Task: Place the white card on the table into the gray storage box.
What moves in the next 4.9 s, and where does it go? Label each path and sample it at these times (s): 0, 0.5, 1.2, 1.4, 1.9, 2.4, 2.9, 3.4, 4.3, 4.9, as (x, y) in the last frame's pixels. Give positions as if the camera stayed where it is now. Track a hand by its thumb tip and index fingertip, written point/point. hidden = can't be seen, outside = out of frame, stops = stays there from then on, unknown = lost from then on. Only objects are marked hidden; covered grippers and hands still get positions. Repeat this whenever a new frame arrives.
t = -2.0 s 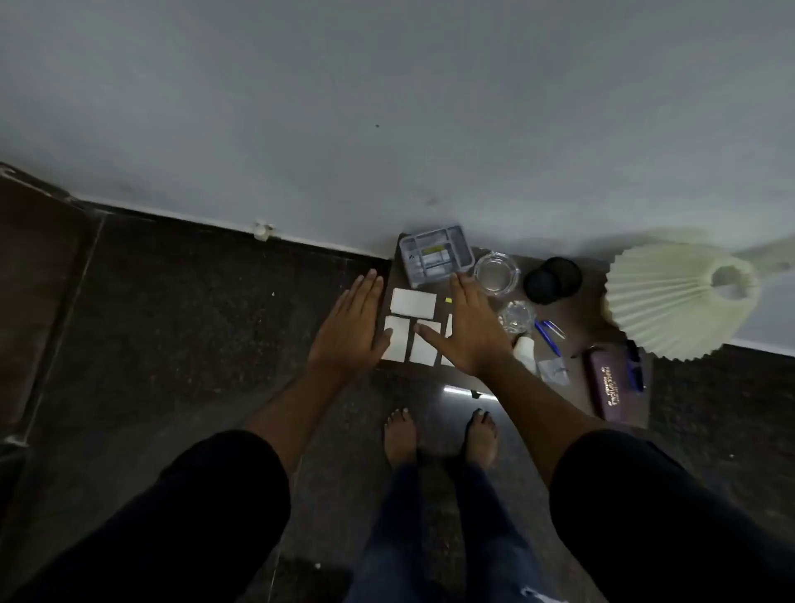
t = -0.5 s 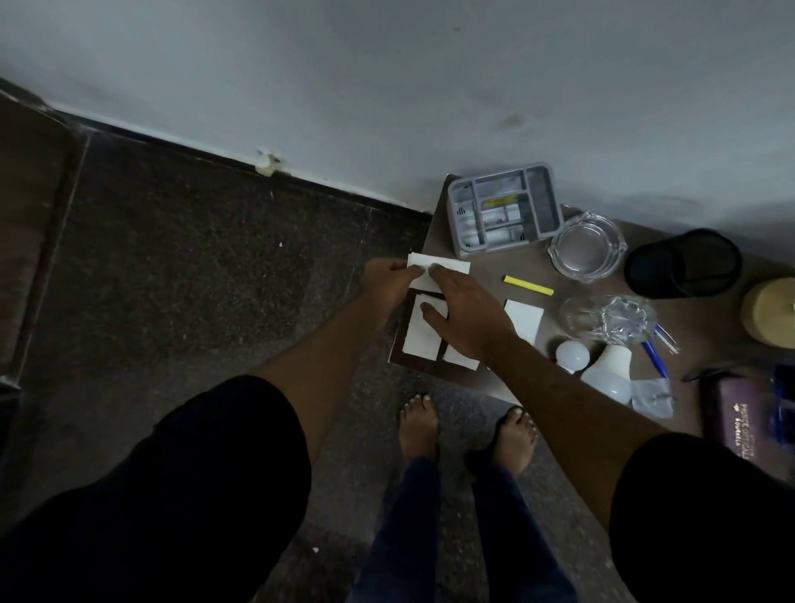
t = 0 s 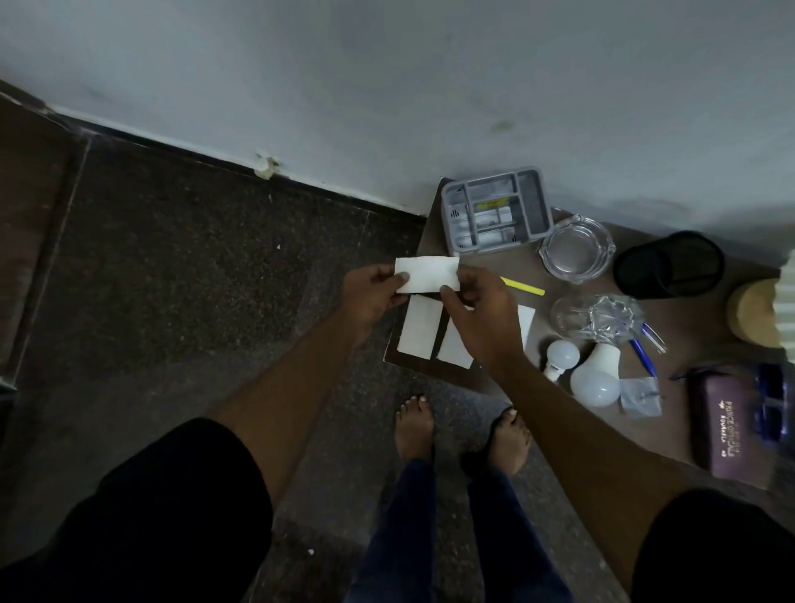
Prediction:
white paper card: (427, 275) (466, 267) (499, 170) (504, 163) (499, 166) (492, 173) (489, 181) (484, 183) (492, 179) (492, 179)
left hand: (405, 278)/(403, 274) (445, 291)/(447, 282) (491, 175)/(478, 173) (494, 166)/(483, 164) (490, 169)/(479, 170) (487, 178)/(479, 167) (479, 183)/(473, 179) (461, 195)/(456, 180) (400, 310)/(396, 308) (398, 313)/(393, 308)
right hand: (443, 290)/(457, 276) (468, 274)/(468, 271) (516, 182)/(521, 187) (517, 171)/(521, 170) (511, 174)/(513, 165) (506, 180)/(506, 174) (509, 179)/(506, 175) (513, 178)/(504, 171) (442, 305)/(443, 304) (421, 326)/(430, 300)

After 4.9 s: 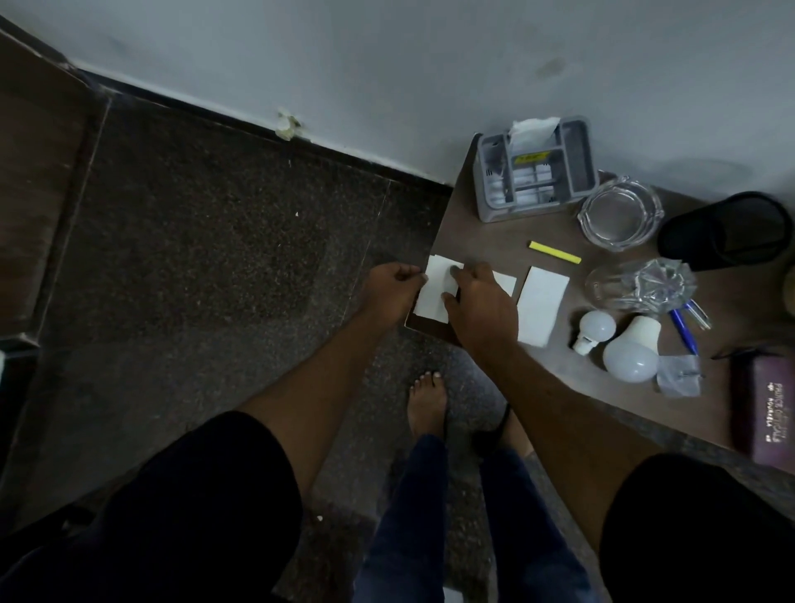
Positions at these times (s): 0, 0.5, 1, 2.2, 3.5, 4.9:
white paper card: (436, 288) (427, 283) (460, 268) (542, 150) (534, 164) (534, 167)
white paper card: (503, 286) (503, 286) (503, 286) (503, 286) (503, 286) (442, 288)
left hand: (422, 277)/(416, 272) (417, 274)/(416, 277) (447, 261)/(447, 260) (534, 148)/(522, 141) (519, 154)/(519, 144) (421, 277)/(417, 270)
right hand: (446, 290)/(456, 265) (441, 281)/(448, 264) (478, 267)/(483, 273) (574, 149)/(577, 138) (570, 152)/(568, 134) (443, 296)/(450, 268)

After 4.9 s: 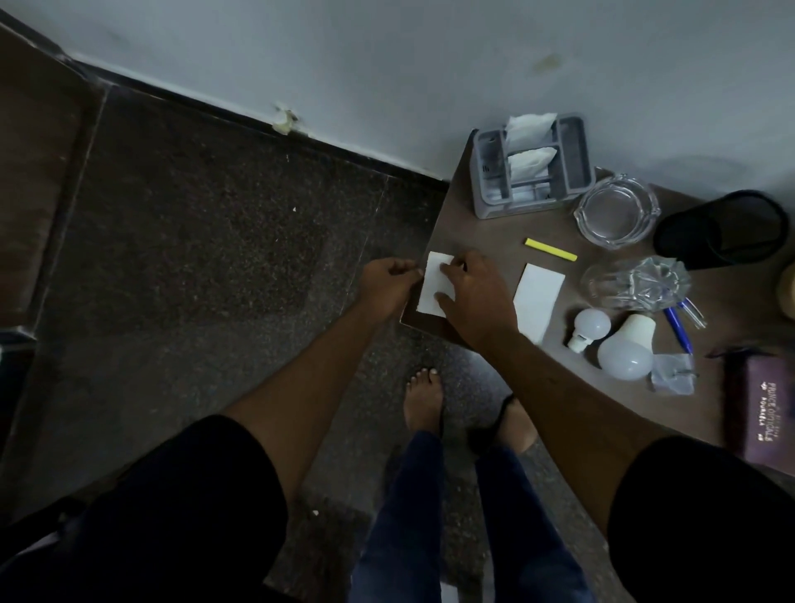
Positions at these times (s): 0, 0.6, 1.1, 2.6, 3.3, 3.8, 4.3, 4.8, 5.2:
white paper card: (437, 285) (430, 275) (479, 248) (596, 120) (581, 146) stops
long white paper card: (535, 302) (535, 302) (535, 302) (535, 302) (535, 302) (534, 297) (512, 291) (444, 282) (435, 282)
left hand: (417, 274)/(413, 266) (416, 265)/(417, 265) (467, 232)/(468, 229) (579, 98)/(592, 79) (548, 121)/(551, 112) (454, 275)/(459, 269) (416, 283)/(417, 274) (414, 274)/(414, 274) (425, 264)/(417, 259)
right hand: (439, 293)/(446, 264) (444, 280)/(457, 258) (501, 248)/(509, 262) (605, 132)/(604, 145) (609, 143)/(626, 134) (525, 293)/(533, 281) (493, 314)/(504, 284) (440, 307)/(440, 275) (444, 298)/(439, 269)

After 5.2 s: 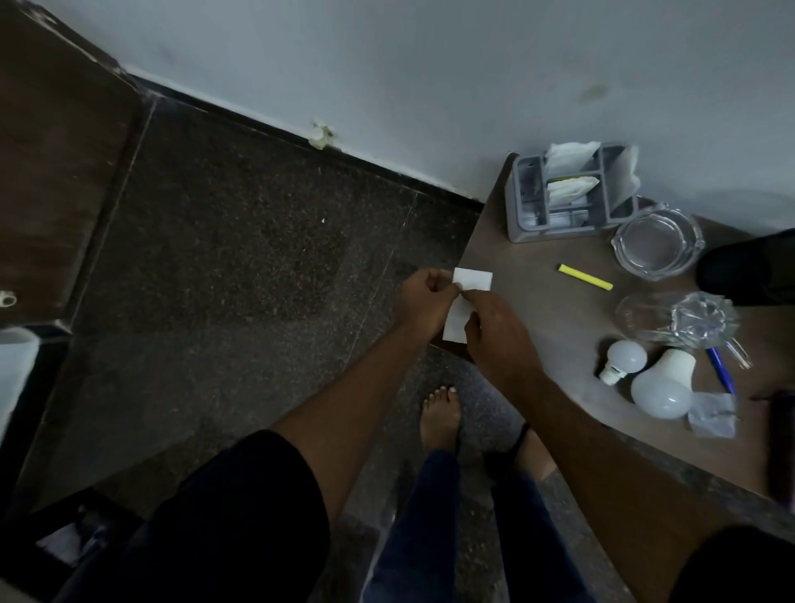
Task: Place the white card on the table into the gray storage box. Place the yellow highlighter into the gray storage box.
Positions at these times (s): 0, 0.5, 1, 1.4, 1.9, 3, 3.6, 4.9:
long white paper card: (465, 303) (470, 305) (507, 295) (558, 195) (557, 152) (533, 179) stops
yellow highlighter: (585, 277) (585, 277) (585, 277) hidden hidden hidden hidden (587, 249)
left hand: (455, 285)/(447, 279) (454, 282)/(453, 281) (489, 269)/(488, 266) (530, 238)/(538, 209) (531, 191)/(541, 161) (513, 210)/(515, 187) (503, 240)/(507, 219) (534, 320)/(547, 314)
right hand: (473, 321)/(469, 291) (492, 310)/(499, 289) (516, 293)/(538, 315) (555, 214)/(552, 219) (554, 200)/(557, 158) (527, 217)/(539, 178) (567, 252)/(565, 241) (586, 257)/(593, 241)

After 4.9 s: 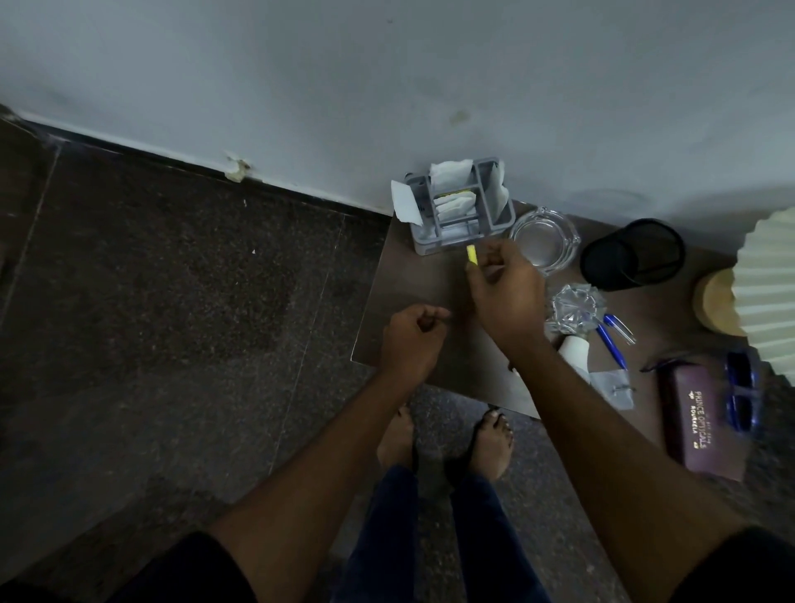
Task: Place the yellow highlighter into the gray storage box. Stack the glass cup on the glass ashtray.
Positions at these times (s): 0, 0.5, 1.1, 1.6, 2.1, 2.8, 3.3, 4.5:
yellow highlighter: (472, 255) (477, 210) (464, 228) stops
left hand: (443, 325)/(452, 319) (442, 303)/(446, 300) (435, 311)/(441, 302) (431, 293)/(434, 285) (432, 267)/(410, 227) (427, 247)/(418, 218) (428, 247)/(417, 218) (507, 362)/(511, 338)
right hand: (474, 262)/(480, 247) (492, 203)/(497, 190) (466, 224)/(470, 218) (479, 221)/(480, 208) (474, 220)/(494, 196) (465, 250)/(496, 217) (463, 257)/(493, 226) (534, 359)/(548, 335)

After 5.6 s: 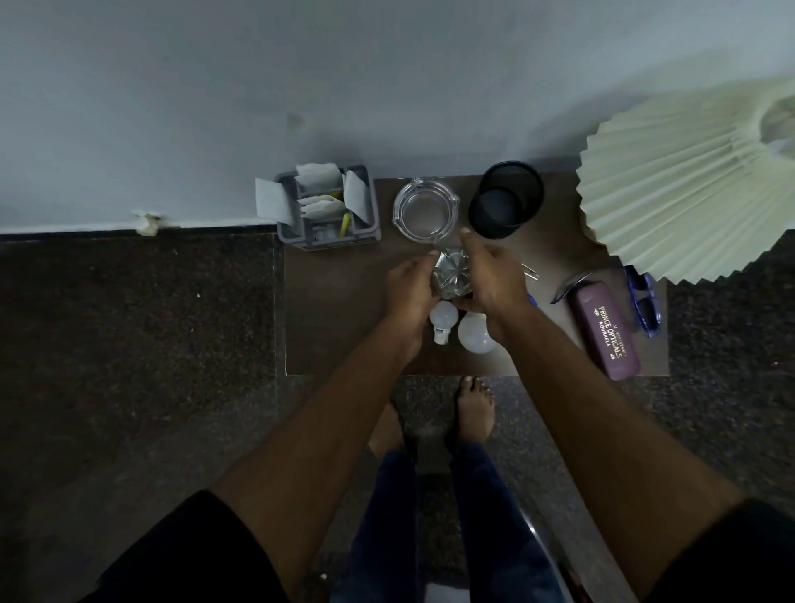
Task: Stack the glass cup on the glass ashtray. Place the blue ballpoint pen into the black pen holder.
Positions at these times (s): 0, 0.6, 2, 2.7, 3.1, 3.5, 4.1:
clear glass cup: (452, 274) (457, 270) (428, 193) stops
blue ballpoint pen: (532, 300) (532, 300) (532, 300) (532, 300) (532, 300) (532, 300) (515, 276)
left hand: (439, 258)/(449, 261) (439, 260)/(448, 258) (417, 227)/(410, 175) (427, 225)/(400, 168) (423, 223)/(406, 183) (475, 280)/(484, 260) (495, 269)/(505, 261)
right hand: (462, 229)/(448, 258) (466, 282)/(477, 241) (420, 218)/(445, 171) (417, 221)/(452, 165) (445, 229)/(482, 174) (519, 273)/(528, 258) (541, 279)/(531, 269)

